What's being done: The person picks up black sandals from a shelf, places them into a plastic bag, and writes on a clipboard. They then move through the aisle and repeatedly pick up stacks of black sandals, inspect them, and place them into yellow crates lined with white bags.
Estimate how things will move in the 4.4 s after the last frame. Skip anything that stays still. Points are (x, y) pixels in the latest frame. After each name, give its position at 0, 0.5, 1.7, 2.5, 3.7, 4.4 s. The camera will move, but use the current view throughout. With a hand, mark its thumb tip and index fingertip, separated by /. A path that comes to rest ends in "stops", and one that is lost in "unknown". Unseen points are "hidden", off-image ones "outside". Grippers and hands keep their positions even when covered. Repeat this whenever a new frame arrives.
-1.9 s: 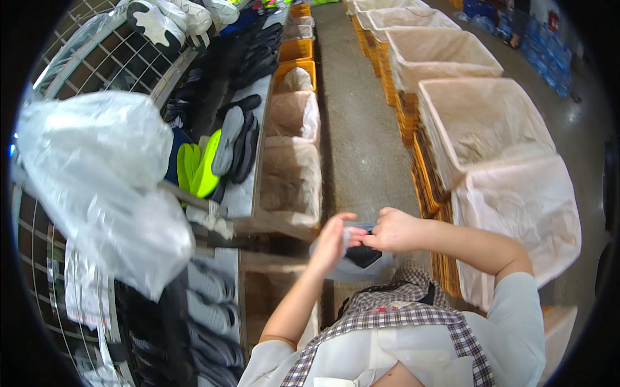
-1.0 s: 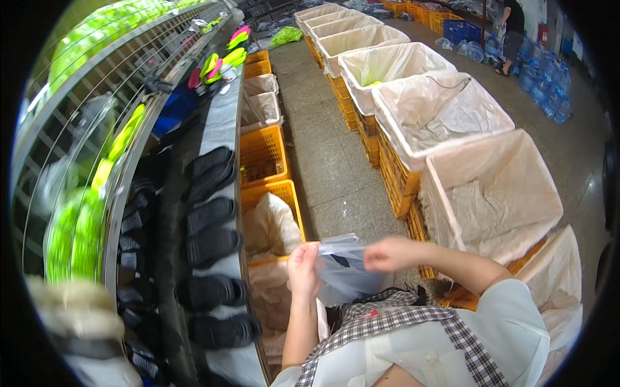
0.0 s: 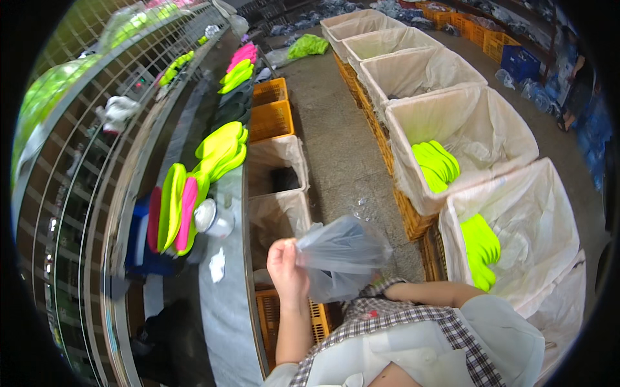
clear plastic bag with black sandals: (343, 257) (303, 99) (288, 41) (277, 58) (289, 65) (279, 72)
red pen: hidden hidden (314, 21) (273, 53) (262, 85) hidden
small pad of white paper forms: hidden hidden (264, 65) (264, 65) (268, 90) (277, 70)
left hand: (290, 245)/(291, 243) (275, 91)/(276, 92) (273, 41)/(272, 42) (281, 56)/(281, 56) (290, 60)/(291, 61) (279, 67)/(280, 70)
right hand: (375, 302)/(376, 300) (338, 174)/(339, 177) (309, 22)/(307, 25) (270, 55)/(270, 56) (265, 85)/(261, 86) (263, 70)/(265, 70)

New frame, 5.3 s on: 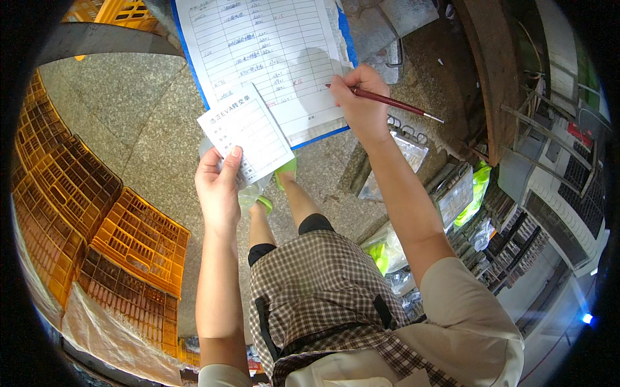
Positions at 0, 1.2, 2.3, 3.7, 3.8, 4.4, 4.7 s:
clear plastic bag with black sandals: (242, 186) (230, 191) (215, 186) (222, 177) stops
red pen: (386, 101) (302, 163) (261, 30) (285, 157) (285, 158) (278, 50) (308, 79)
small pad of white paper forms: (246, 134) (234, 126) (235, 122) (246, 114) (246, 115) (247, 113) (253, 116)
left hand: (235, 150)/(237, 143) (198, 139)/(218, 136) (195, 122)/(174, 102) (186, 107)/(189, 99) (187, 107)/(190, 98) (173, 104)/(193, 97) (185, 103)/(194, 97)
right hand: (333, 81)/(343, 89) (277, 153)/(277, 141) (180, 10)/(195, 14) (270, 150)/(271, 119) (269, 150)/(270, 120) (223, 55)/(237, 28) (244, 67)/(259, 56)

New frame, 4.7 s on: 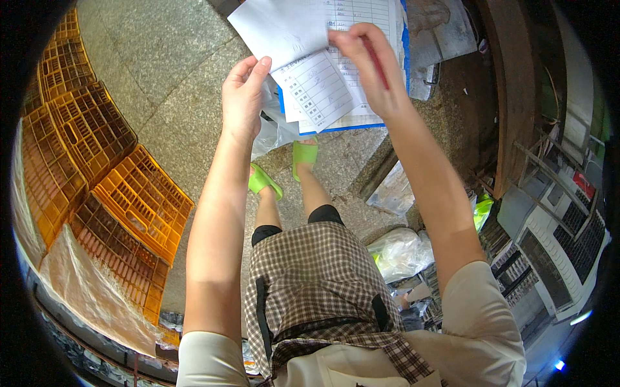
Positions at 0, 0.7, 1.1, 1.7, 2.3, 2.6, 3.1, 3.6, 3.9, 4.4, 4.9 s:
red pen: (377, 66) (372, 75) (405, 92) (410, 105) (406, 103) (398, 97) (396, 88) (394, 94) (404, 92) (348, 107) (363, 100)
left hand: (264, 58)/(267, 58) (258, 57)/(268, 56) (262, 58)/(268, 57) (262, 58)/(267, 57) (265, 57)/(269, 57) (269, 56)/(270, 55) (298, 77)/(278, 61) (299, 76)/(281, 61) (299, 77)/(280, 62) (265, 51)/(268, 50) (265, 55)/(263, 50)
right hand: (337, 43)/(343, 39) (337, 50)/(340, 39) (367, 53)/(363, 57) (360, 70)/(357, 77) (354, 75)/(355, 73) (360, 67)/(363, 62) (345, 75)/(354, 88) (343, 88)/(356, 92) (356, 78)/(364, 79) (327, 117)/(328, 87) (334, 80)/(334, 73)

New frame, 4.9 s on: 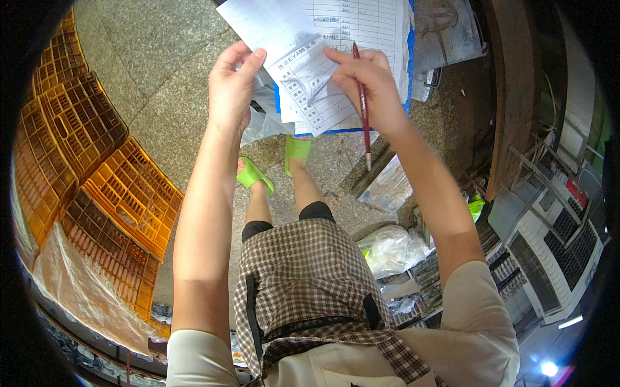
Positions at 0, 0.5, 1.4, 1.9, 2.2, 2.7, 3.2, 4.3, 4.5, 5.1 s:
clear plastic bag with black sandals: (263, 120) (231, 91) (169, 268) (186, 375) outside outside (158, 380) (69, 339) hidden hidden
red pen: (362, 102) (469, 83) (260, 307) hidden hidden hidden hidden hidden hidden hidden
small pad of white paper forms: (309, 85) (323, 85) (194, 284) (192, 386) outside outside (181, 369) hidden hidden hidden
single white paper slip: (308, 75) (437, 19) hidden hidden hidden hidden hidden hidden hidden hidden
left hand: (262, 50)/(260, 45) (284, 94)/(294, 81) (183, 289)/(185, 278) outside/(186, 383) outside outside (176, 367)/(178, 365) (75, 344)/(69, 337) unknown
right hand: (334, 80)/(334, 72) (454, 43)/(450, 43) (249, 303)/(240, 283) (289, 342)/(288, 334) (254, 359)/(253, 349) outside outside (71, 341)/(72, 344) unknown

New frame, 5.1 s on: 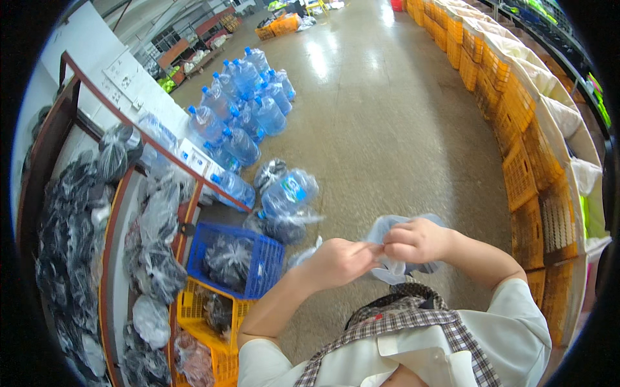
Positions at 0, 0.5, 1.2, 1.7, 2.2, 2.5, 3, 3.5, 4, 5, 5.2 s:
clear plastic bag with black sandals: (405, 247) (364, 99) (326, 42) (313, 32) (289, 29) (282, 29) (256, 29) (231, 51) (206, 75) hidden hidden
left hand: (370, 266)/(376, 251) (342, 92)/(342, 90) (310, 37)/(310, 40) (306, 27)/(305, 26) (291, 23)/(292, 23) (281, 25)/(281, 26) (255, 30)/(254, 31) (247, 49)/(246, 52) (253, 46)/(253, 49) (304, 35)/(307, 37) (326, 39)/(330, 41)
right hand: (393, 254)/(389, 246) (360, 90)/(353, 85) (336, 28)/(335, 33) (308, 28)/(306, 28) (293, 21)/(292, 18) (281, 22)/(280, 22) (257, 24)/(257, 23) (222, 54)/(224, 54) (193, 71)/(193, 72) (294, 32)/(295, 33) (301, 33)/(302, 35)

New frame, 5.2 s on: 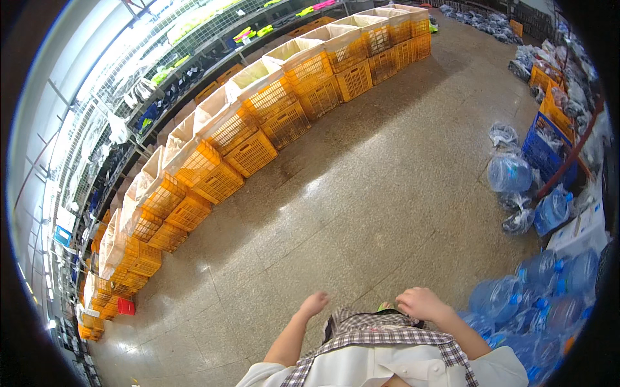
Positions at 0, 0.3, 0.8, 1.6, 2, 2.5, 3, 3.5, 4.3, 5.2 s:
left hand: (329, 302)/(325, 297) (312, 274)/(310, 281) (392, 101)/(391, 102) (410, 59)/(409, 60) (429, 38)/(428, 40) (436, 1)/(435, 0) outside outside outside outside
right hand: (399, 307)/(400, 303) (412, 205)/(411, 203) (439, 110)/(439, 111) (449, 41)/(449, 42) (458, 29)/(458, 29) outside outside outside outside outside

